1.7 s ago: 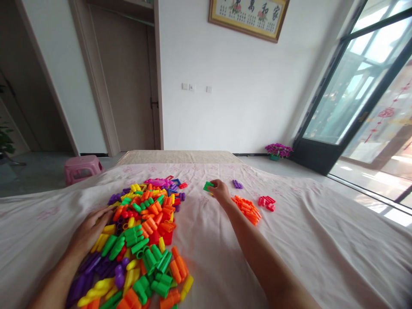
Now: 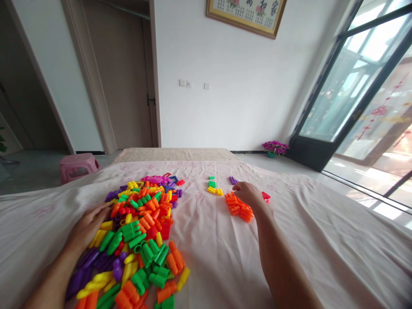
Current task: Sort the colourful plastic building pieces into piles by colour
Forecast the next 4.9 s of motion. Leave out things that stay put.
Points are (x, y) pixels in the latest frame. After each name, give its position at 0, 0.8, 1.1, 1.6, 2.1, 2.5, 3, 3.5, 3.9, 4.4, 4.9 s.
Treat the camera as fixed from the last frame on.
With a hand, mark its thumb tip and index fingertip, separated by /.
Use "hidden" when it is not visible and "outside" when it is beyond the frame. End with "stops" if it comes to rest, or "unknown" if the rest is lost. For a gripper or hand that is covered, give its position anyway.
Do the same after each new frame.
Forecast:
orange tube piece: (173, 247) (178, 238) (184, 228) (194, 217) (193, 218) (185, 220) (187, 219) hidden hidden hidden hidden
orange double-tube piece: (175, 262) (175, 262) (175, 262) (175, 262) (175, 262) (175, 262) (175, 262) (188, 238) (195, 224) (235, 194) hidden
right hand: (235, 194)/(231, 191) (176, 252)/(176, 243) (181, 222)/(182, 215) (187, 208)/(185, 206) (185, 210)/(186, 213) (181, 226)/(180, 222) (180, 229)/(175, 219) (182, 244)/(174, 233) (193, 227)/(186, 217) (237, 197)/(233, 192) (178, 237)/(174, 227)

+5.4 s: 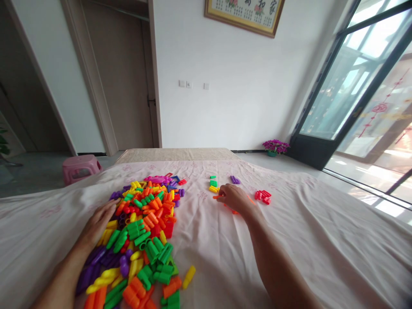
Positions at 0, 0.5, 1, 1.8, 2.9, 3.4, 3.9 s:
orange single peg piece: (218, 197) (239, 221) stops
red multi-tube piece: (169, 230) (169, 230) (169, 230) (169, 230) (254, 190) (265, 196) (265, 196)
right hand: (218, 198)/(221, 197) (189, 208)/(184, 200) (179, 207)/(175, 202) (210, 203)/(204, 200) (253, 193)/(255, 185) (236, 184)/(235, 183) unknown

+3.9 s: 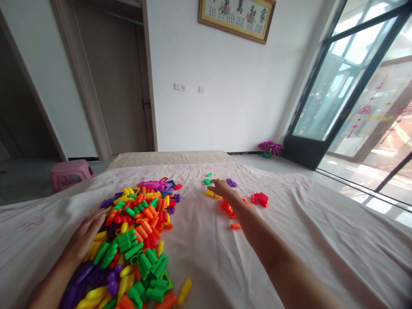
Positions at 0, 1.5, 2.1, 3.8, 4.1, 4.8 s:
red building piece: hidden hidden (166, 217) (243, 187) (264, 197) (262, 199)

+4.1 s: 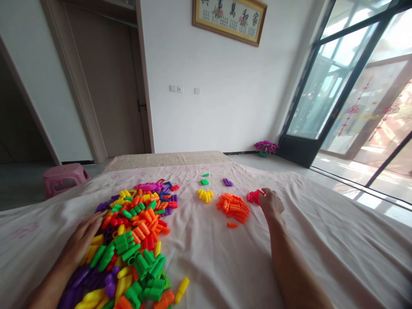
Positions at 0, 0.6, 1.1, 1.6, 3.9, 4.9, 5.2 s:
red building piece: (173, 205) (172, 205) (219, 186) (251, 198) hidden hidden hidden
orange twin peg piece: hidden hidden hidden hidden (161, 230) (186, 218) (218, 205)
right hand: (261, 193)/(261, 189) (175, 210)/(170, 203) (220, 190)/(218, 184) (249, 201)/(248, 196) (204, 203)/(199, 202) (191, 223)/(184, 215) (225, 207)/(217, 201)

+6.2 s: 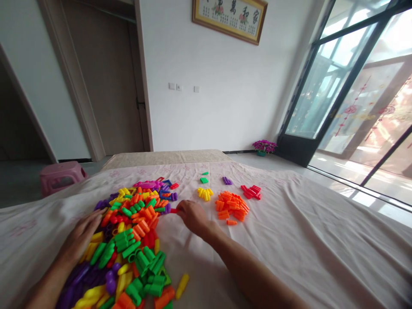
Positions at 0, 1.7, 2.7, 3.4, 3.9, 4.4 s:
red single peg piece: (174, 210) (250, 203) hidden hidden hidden hidden
red flat building piece: (151, 235) (167, 223) (251, 193) stops
yellow single peg piece: (182, 286) (182, 286) (183, 280) (190, 256) (193, 243) (193, 243)
bunch of green and orange pieces: (147, 282) (147, 282) (142, 277) (168, 242) (172, 242) (172, 242)
green multi-tube piece: hidden hidden hidden (172, 224) (176, 219) (203, 176)
right hand: (179, 212)/(179, 212) (171, 226)/(167, 222) outside (167, 228)/(169, 221) (173, 223)/(173, 215) (205, 177)/(206, 176)

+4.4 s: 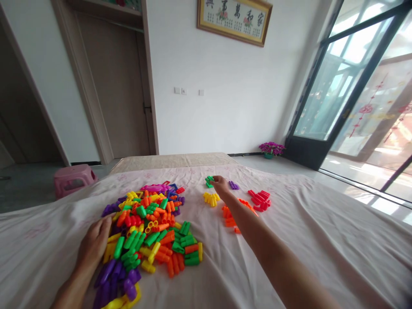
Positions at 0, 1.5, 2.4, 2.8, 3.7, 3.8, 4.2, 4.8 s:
green peg piece: (185, 227) (187, 218) (199, 188) stops
green peg piece: hidden (187, 230) (187, 230) (191, 216) (206, 188) (206, 188) (206, 188) hidden
green double-tube piece: hidden (186, 241) (186, 241) (186, 241) (185, 240) (185, 239) (203, 201) (210, 191)
right hand: (211, 182)/(211, 180) (192, 219)/(185, 217) (197, 210)/(192, 206) (195, 218)/(193, 215) (189, 243)/(183, 234) (190, 249)/(183, 239) (202, 202)/(201, 200) (191, 217)/(189, 215)

